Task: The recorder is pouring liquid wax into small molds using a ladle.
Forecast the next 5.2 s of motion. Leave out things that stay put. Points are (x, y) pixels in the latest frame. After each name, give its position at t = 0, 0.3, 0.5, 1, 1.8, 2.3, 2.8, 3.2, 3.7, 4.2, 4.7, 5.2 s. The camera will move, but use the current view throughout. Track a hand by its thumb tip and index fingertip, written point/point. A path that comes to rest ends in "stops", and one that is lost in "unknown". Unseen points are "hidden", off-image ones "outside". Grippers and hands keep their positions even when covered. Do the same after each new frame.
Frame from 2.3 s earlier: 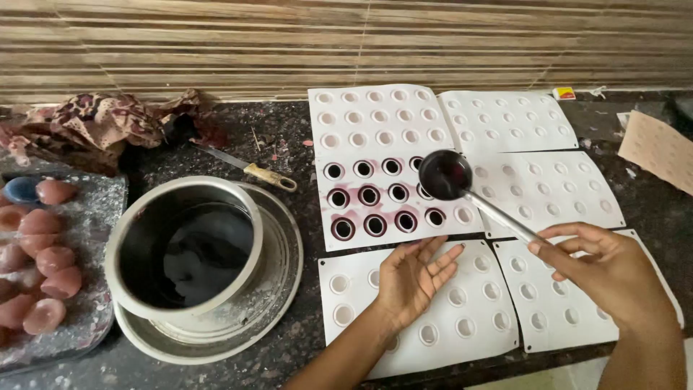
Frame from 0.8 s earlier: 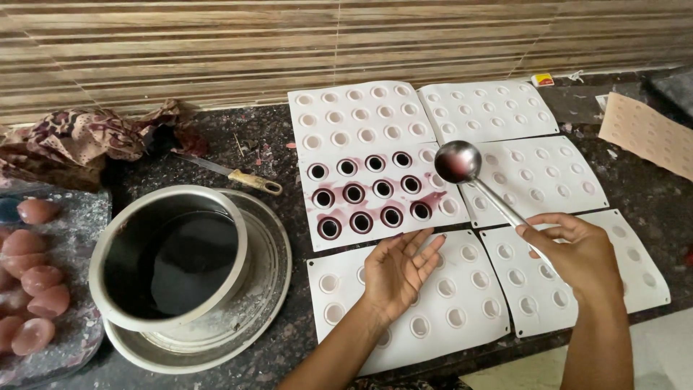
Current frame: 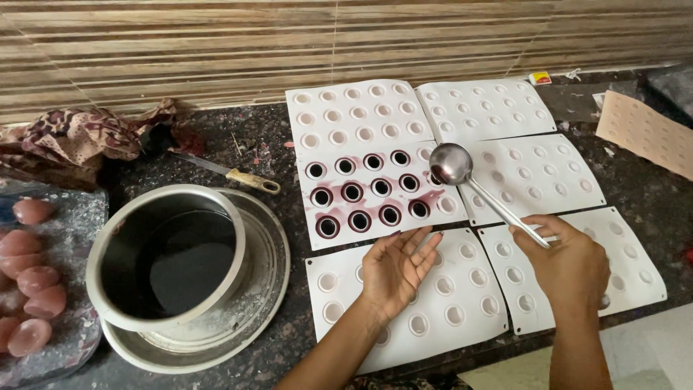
steel ladle: (475, 186) (468, 188) (472, 169) (185, 239) (203, 242) (434, 159) (467, 166) (467, 163) (463, 161) (455, 166) (373, 118) (184, 245)
left hand: (397, 234)/(424, 226) (397, 234)/(423, 225) (398, 234)/(423, 226) (395, 232)/(421, 231) (402, 239)/(426, 237) (402, 238)/(420, 228) (398, 241)/(416, 230) (397, 242)/(417, 229) (396, 242)/(416, 229) (397, 239)/(416, 229) (397, 241)/(414, 232) (389, 233)/(408, 254)
right hand: (514, 237)/(525, 226) (518, 233)/(526, 231) (512, 221)/(525, 211) (254, 244)/(259, 220) (279, 240)/(281, 231) (486, 204)/(489, 196) (496, 204)/(505, 203) (497, 204)/(508, 201) (494, 205)/(508, 195) (484, 214)/(495, 204) (426, 175)/(433, 160) (237, 243)/(239, 229)

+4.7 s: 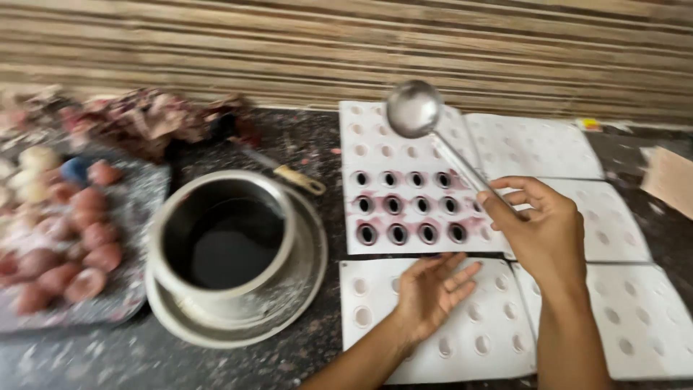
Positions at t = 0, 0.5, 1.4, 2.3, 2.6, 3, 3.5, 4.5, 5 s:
steel ladle: (439, 140) (252, 230) (446, 179) (519, 200) (520, 199) (518, 198) (526, 220) (523, 220) (510, 203)
left hand: (439, 261)/(455, 255) (431, 252)/(448, 276) (442, 260)/(461, 254) stops
right hand: (484, 199)/(491, 186) (299, 236)/(301, 223) (508, 230)/(504, 217) (550, 244)/(560, 241) (552, 242)/(561, 240) (549, 241)/(557, 239) (562, 269)/(571, 268) (556, 274)/(571, 266) (548, 263)/(559, 253)

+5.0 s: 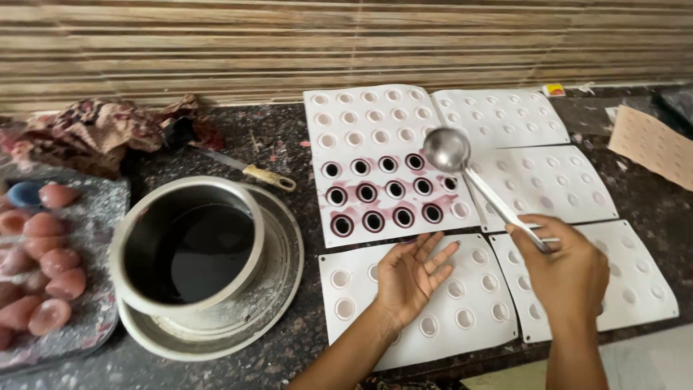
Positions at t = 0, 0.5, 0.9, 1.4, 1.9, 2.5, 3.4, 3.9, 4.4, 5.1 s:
steel ladle: (472, 175) (233, 223) (207, 248) (287, 210) (481, 163) (487, 175) (488, 174) (489, 175) (489, 184) (492, 194)
left hand: (412, 243)/(433, 231) (405, 237)/(430, 238) (396, 244)/(421, 264) (414, 250)/(434, 242) (425, 228)/(445, 221) (438, 216)/(460, 214) stops
right hand: (513, 232)/(523, 220) (300, 240)/(306, 216) (267, 250)/(268, 238) (365, 230)/(360, 217) (539, 195)/(536, 187) (534, 205)/(536, 197) (538, 206)/(539, 195) (539, 208)/(542, 194) (545, 217)/(547, 201) (556, 221)/(562, 209)

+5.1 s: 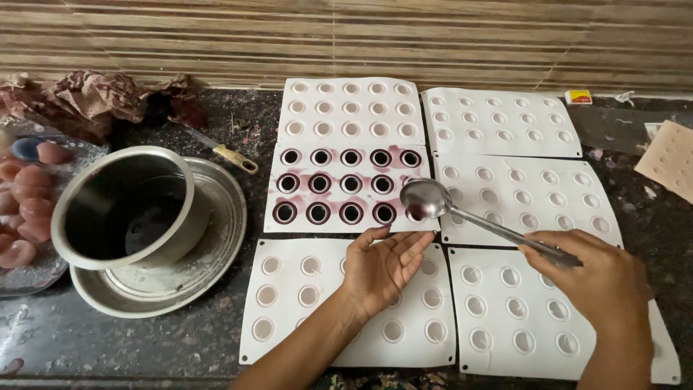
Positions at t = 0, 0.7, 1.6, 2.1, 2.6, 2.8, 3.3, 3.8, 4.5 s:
steel ladle: (459, 212) (293, 184) (133, 228) (285, 181) (450, 218) (452, 226) stops
left hand: (387, 228)/(420, 230) (397, 233)/(420, 237) (391, 224)/(415, 235) (379, 236)/(403, 234) (375, 244)/(405, 227) stops
right hand: (529, 253)/(539, 239) (357, 228)/(373, 202) (188, 223)/(197, 218) (354, 216)/(356, 202) (500, 274)/(506, 263) (497, 278)/(505, 271) (496, 277)/(508, 271) (491, 279)/(503, 269) (490, 281)/(502, 268)

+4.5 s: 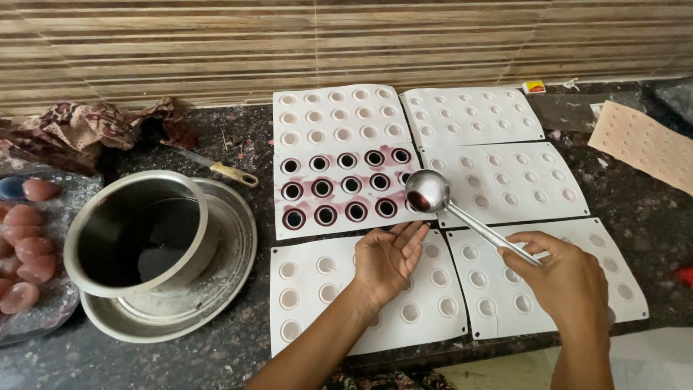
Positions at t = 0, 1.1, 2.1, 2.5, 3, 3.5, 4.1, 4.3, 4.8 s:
steel ladle: (456, 210) (445, 218) (401, 177) (146, 244) hidden hidden (166, 243) (175, 244) (242, 189)
left hand: (391, 235)/(415, 219) (390, 235)/(413, 219) (360, 253)/(377, 236) (222, 294)/(221, 278) (243, 286)/(229, 265) (254, 285)/(247, 273) (228, 304)/(221, 295) (233, 300)/(226, 291) (247, 272)/(239, 258)
right hand: (503, 256)/(511, 244) (493, 268)/(502, 258) (447, 240)/(453, 220) (233, 251)/(221, 222) unknown

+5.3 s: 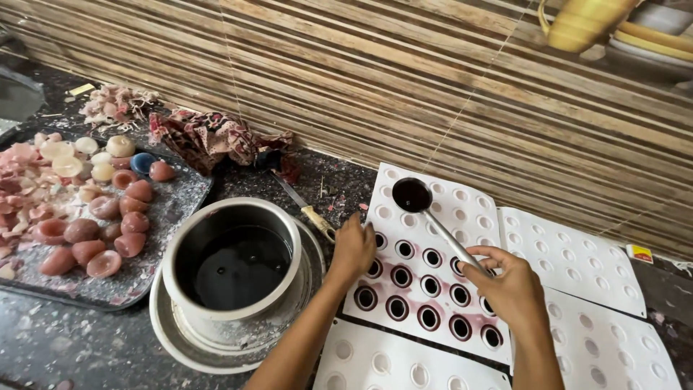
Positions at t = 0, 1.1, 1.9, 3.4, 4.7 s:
steel ladle: (431, 218) (423, 220) (421, 218) (251, 240) (447, 218)
left hand: (371, 226)/(360, 215) (368, 210)/(364, 211) (366, 210)/(364, 212) (327, 224)/(336, 221) (363, 216)/(362, 215)
right hand: (460, 269)/(467, 256) (451, 266)/(460, 250) (448, 264)/(455, 247) (296, 254)/(289, 237) (480, 268)/(485, 253)

